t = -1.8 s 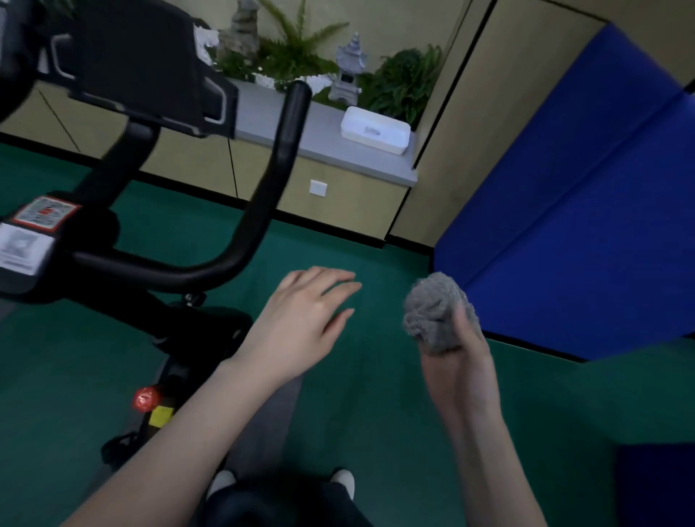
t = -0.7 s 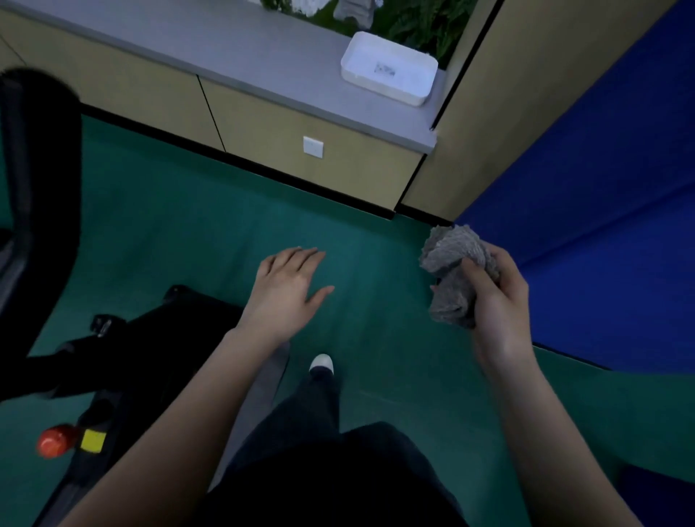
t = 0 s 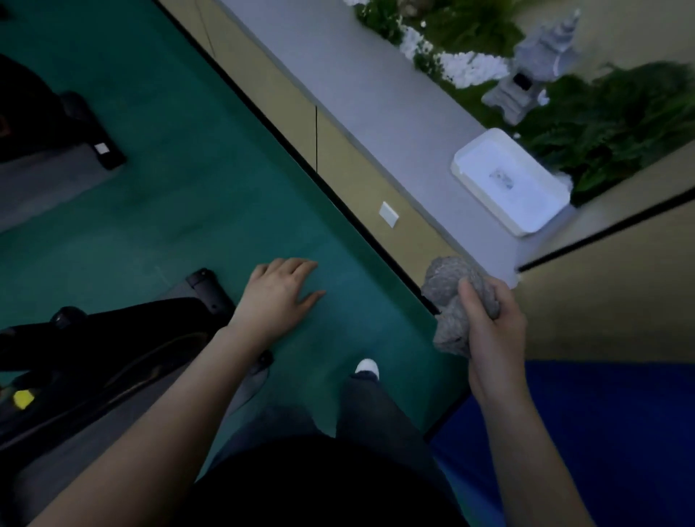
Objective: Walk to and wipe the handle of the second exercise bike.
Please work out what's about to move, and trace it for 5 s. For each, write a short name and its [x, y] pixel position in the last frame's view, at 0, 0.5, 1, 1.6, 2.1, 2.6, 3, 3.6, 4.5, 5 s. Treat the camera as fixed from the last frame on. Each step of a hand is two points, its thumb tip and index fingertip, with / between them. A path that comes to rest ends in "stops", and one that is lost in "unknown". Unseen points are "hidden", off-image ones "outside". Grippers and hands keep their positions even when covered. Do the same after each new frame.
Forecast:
gray cleaning cloth: [455, 301] [438, 138] outside outside outside outside outside outside outside outside
left hand: [323, 288]/[315, 259] [333, 188]/[319, 170] [227, 70]/[209, 64] [115, 1]/[91, 6] outside/[8, 4] outside outside outside outside outside
right hand: [465, 281]/[460, 275] [439, 119]/[437, 112] outside outside outside outside outside outside outside outside

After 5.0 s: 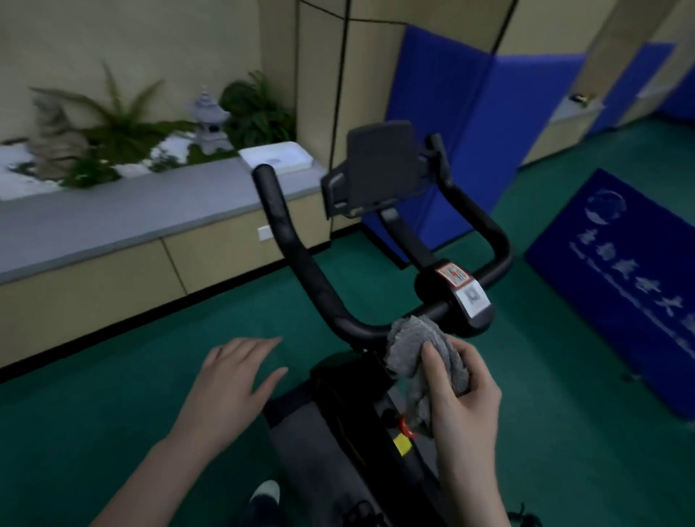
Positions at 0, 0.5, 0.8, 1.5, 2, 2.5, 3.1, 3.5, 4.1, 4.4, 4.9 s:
gray cleaning cloth: [421, 359] [328, 226] [288, 160] [258, 169] [285, 186] [286, 189] [277, 203] [275, 210] [273, 182] [268, 187] [247, 180]
left hand: [286, 371]/[282, 337] [251, 260]/[247, 239] [253, 213]/[250, 190] [271, 219]/[257, 187] [271, 216]/[257, 185] [272, 216]/[256, 187] [272, 228]/[270, 214] [274, 236]/[275, 224] [277, 235]/[277, 226] [278, 236]/[275, 223] [277, 232]/[280, 229]
right hand: [426, 346]/[423, 344] [331, 217]/[329, 214] [283, 155]/[284, 148] [254, 164]/[244, 156] [277, 183]/[274, 171] [278, 188]/[285, 178] [277, 209]/[269, 194] [263, 224]/[268, 209] [272, 191]/[271, 176] [264, 194]/[262, 180] [241, 196]/[237, 189]

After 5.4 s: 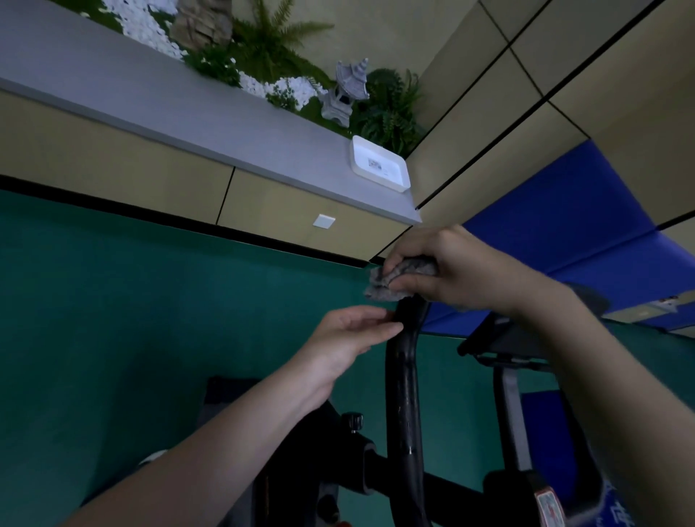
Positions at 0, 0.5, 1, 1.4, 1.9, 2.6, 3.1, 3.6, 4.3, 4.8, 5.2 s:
gray cleaning cloth: [399, 276] [441, 254] [433, 291] [421, 313] [434, 350] [415, 387] [436, 404] [416, 392] [427, 441] [433, 497] [345, 420]
left hand: [400, 329]/[397, 316] [396, 329]/[400, 308] [394, 328]/[397, 308] [393, 325]/[392, 311] [408, 310]/[412, 298] [404, 310]/[406, 298] [406, 310]/[409, 301] [406, 307]/[409, 300] [415, 362]/[416, 351] [401, 356]/[416, 348] [401, 345]/[418, 347]
right hand: [389, 283]/[382, 271] [448, 256]/[449, 241] [447, 270]/[425, 261] [439, 284]/[413, 286] [433, 336]/[445, 324] [396, 376]/[408, 372] [427, 375]/[431, 378] [429, 362]/[410, 364] [433, 425]/[426, 434] [436, 486]/[451, 498] [370, 442]/[382, 452]

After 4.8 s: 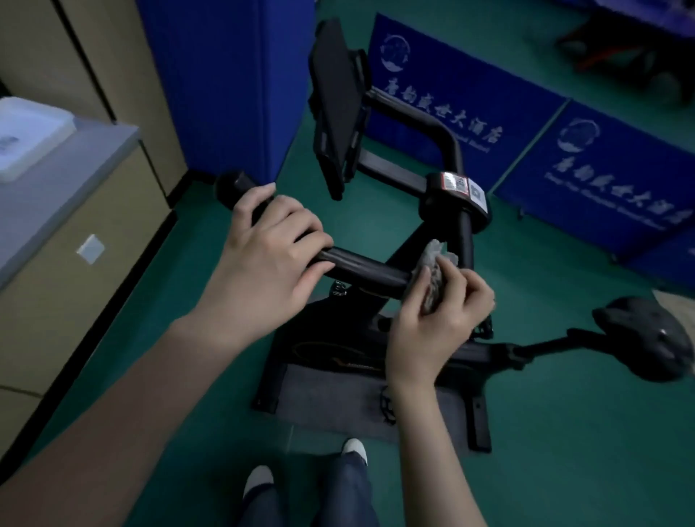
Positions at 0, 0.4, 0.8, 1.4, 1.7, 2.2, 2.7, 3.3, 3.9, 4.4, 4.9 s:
gray cleaning cloth: [433, 275] [363, 331] [331, 309] [341, 308] [357, 313] [409, 316] [431, 272] [384, 257] [420, 266] [445, 260] [472, 273]
left hand: [326, 258]/[321, 239] [316, 255]/[321, 238] [307, 258]/[322, 238] [289, 252]/[322, 240] [293, 248]/[322, 239] [348, 261]/[354, 248] [353, 264]/[360, 253] [352, 261]/[358, 252] [402, 274]/[385, 263] [411, 269]/[388, 268] [415, 269]/[391, 267]
right hand: [428, 270]/[437, 261] [387, 314]/[396, 307] [345, 287]/[347, 273] [365, 284]/[355, 281] [379, 289]/[366, 291] [428, 298]/[432, 304] [428, 276]/[431, 263] [383, 244]/[385, 263] [421, 263]/[426, 272] [451, 258]/[440, 260] [467, 287]/[484, 254]

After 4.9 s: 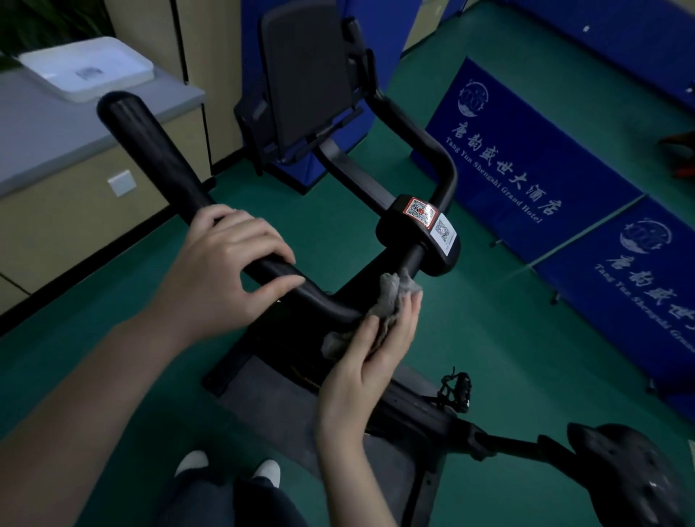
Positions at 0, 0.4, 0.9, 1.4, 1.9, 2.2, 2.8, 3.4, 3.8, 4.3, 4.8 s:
gray cleaning cloth: [384, 308] [404, 305] [364, 335] [399, 306] [416, 310] [409, 235] [378, 255] [358, 287] [371, 292] [353, 298] [246, 453]
left hand: [305, 274]/[290, 265] [303, 272]/[290, 264] [303, 269]/[290, 262] [319, 270]/[302, 266] [348, 286]/[328, 289] [348, 287]/[327, 289] [346, 287]/[326, 291] [343, 289]/[327, 291] [304, 286]/[300, 277] [268, 362]/[252, 349] outside
right hand: [372, 320]/[405, 291] [396, 310]/[421, 297] [390, 312]/[395, 295] [412, 282]/[401, 273] [433, 285]/[430, 296] [409, 251]/[410, 236] [382, 252]/[385, 258] [349, 286]/[356, 292] [360, 278]/[355, 282] [348, 287]/[342, 275] [232, 453]/[208, 438]

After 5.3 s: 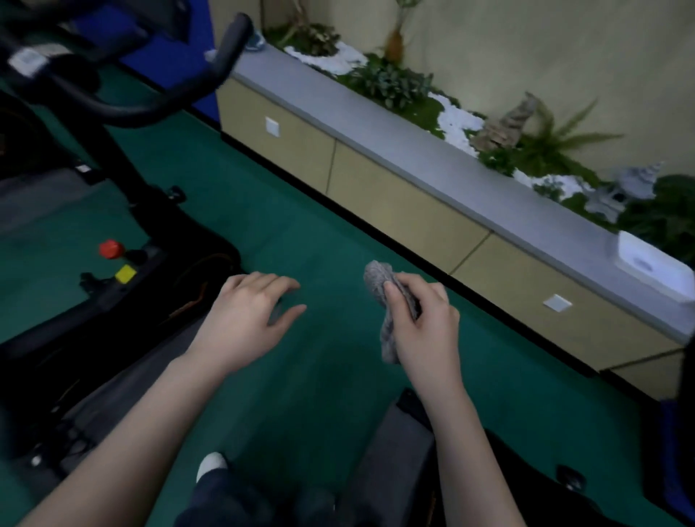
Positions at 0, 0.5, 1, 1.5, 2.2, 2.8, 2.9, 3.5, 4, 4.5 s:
gray cleaning cloth: [389, 301] [143, 260] [98, 200] [66, 152] [51, 67] [78, 83] [68, 77] [73, 87] [67, 82] [84, 93]
left hand: [302, 307]/[296, 288] [67, 276]/[68, 261] [42, 220]/[39, 204] [8, 182]/[12, 182] outside/[5, 72] [46, 85]/[44, 55] [46, 86]/[45, 55] [49, 86]/[48, 56] [42, 82]/[48, 58] [40, 82]/[48, 57]
right hand: [390, 286]/[383, 280] [139, 245]/[137, 240] [88, 184]/[91, 183] [56, 139]/[57, 139] [43, 61]/[55, 56] [73, 88]/[81, 77] [60, 70]/[76, 71] [63, 78]/[84, 69] [34, 97]/[83, 73] [69, 97]/[97, 84]

